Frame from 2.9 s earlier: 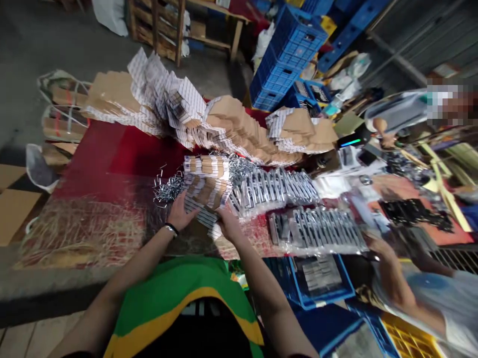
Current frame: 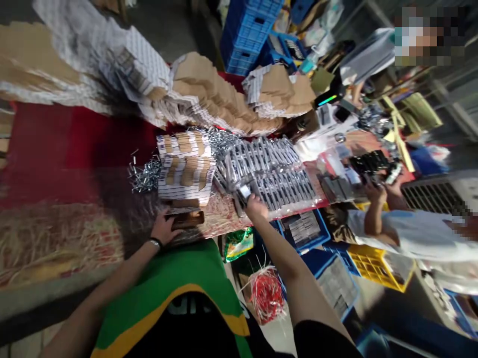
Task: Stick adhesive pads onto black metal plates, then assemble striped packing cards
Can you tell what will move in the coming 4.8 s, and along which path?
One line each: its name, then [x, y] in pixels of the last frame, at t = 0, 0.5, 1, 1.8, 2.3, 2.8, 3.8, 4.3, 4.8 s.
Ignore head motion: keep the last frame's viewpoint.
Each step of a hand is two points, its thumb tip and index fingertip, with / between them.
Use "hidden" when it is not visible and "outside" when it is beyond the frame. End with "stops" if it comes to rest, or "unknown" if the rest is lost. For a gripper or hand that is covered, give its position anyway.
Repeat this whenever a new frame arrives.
striped cardboard packing card: [185, 219] [176, 231] [181, 229] [184, 224] [92, 233] [97, 231] stops
striped cardboard packing card: hidden hidden hidden hidden [193, 195] [186, 228] [184, 225] [187, 220] [189, 219]
plastic-wrapped metal plate: [244, 193] [174, 225] hidden hidden hidden hidden hidden hidden hidden
plastic-wrapped metal plate: hidden hidden hidden hidden hidden hidden hidden [257, 190] [248, 193]
left hand: [179, 226]/[176, 217] [165, 234]/[168, 220] [169, 234]/[174, 220] [176, 235]/[180, 219] [139, 211]/[117, 200] [164, 231]/[163, 221] [163, 219]/[162, 222] [149, 180]/[145, 183] [182, 233]/[179, 226]
right hand: [248, 205]/[254, 196] [185, 232]/[184, 224] [196, 234]/[187, 220] [188, 223]/[189, 209] [201, 201]/[214, 184] [198, 225]/[197, 212] [181, 223]/[181, 217] [247, 199]/[249, 194] [238, 205]/[246, 202]

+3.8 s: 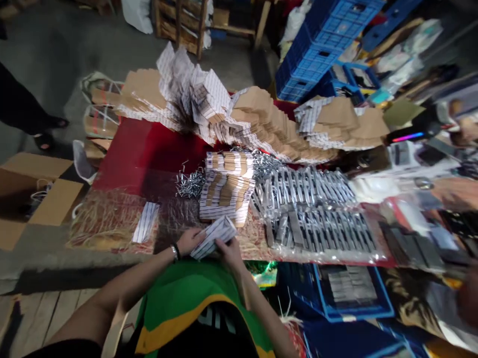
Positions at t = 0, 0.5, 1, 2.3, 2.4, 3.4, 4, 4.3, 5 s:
striped cardboard packing card: [214, 237] [217, 233] [219, 233] [223, 235] [224, 241] [212, 231] [156, 222] stops
striped cardboard packing card: hidden hidden hidden hidden hidden [240, 212] [234, 218] [236, 235] [218, 265]
plastic-wrapped metal plate: hidden [299, 225] [286, 225] hidden hidden hidden hidden hidden hidden
left hand: [199, 226]/[198, 228] [194, 188]/[190, 189] [211, 244]/[210, 236] [211, 239]/[217, 229] [210, 242]/[217, 233] [206, 242]/[204, 231] [223, 221]/[215, 206] [222, 229]/[222, 221] [198, 255]/[184, 231]
right hand: [217, 236]/[216, 230] [285, 232]/[288, 227] [273, 234]/[282, 234] unknown

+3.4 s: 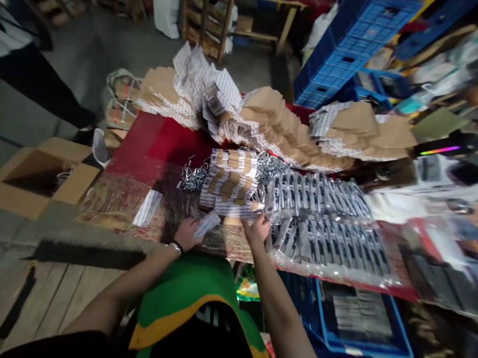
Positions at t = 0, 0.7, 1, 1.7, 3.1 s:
striped cardboard packing card: [207, 225] [154, 209] stops
striped cardboard packing card: [238, 210] [230, 214] [229, 229] [207, 256] [206, 235]
left hand: [200, 235]/[199, 224] [217, 214]/[212, 199] [215, 221]/[217, 214] [189, 244]/[178, 220] [185, 190]/[181, 184]

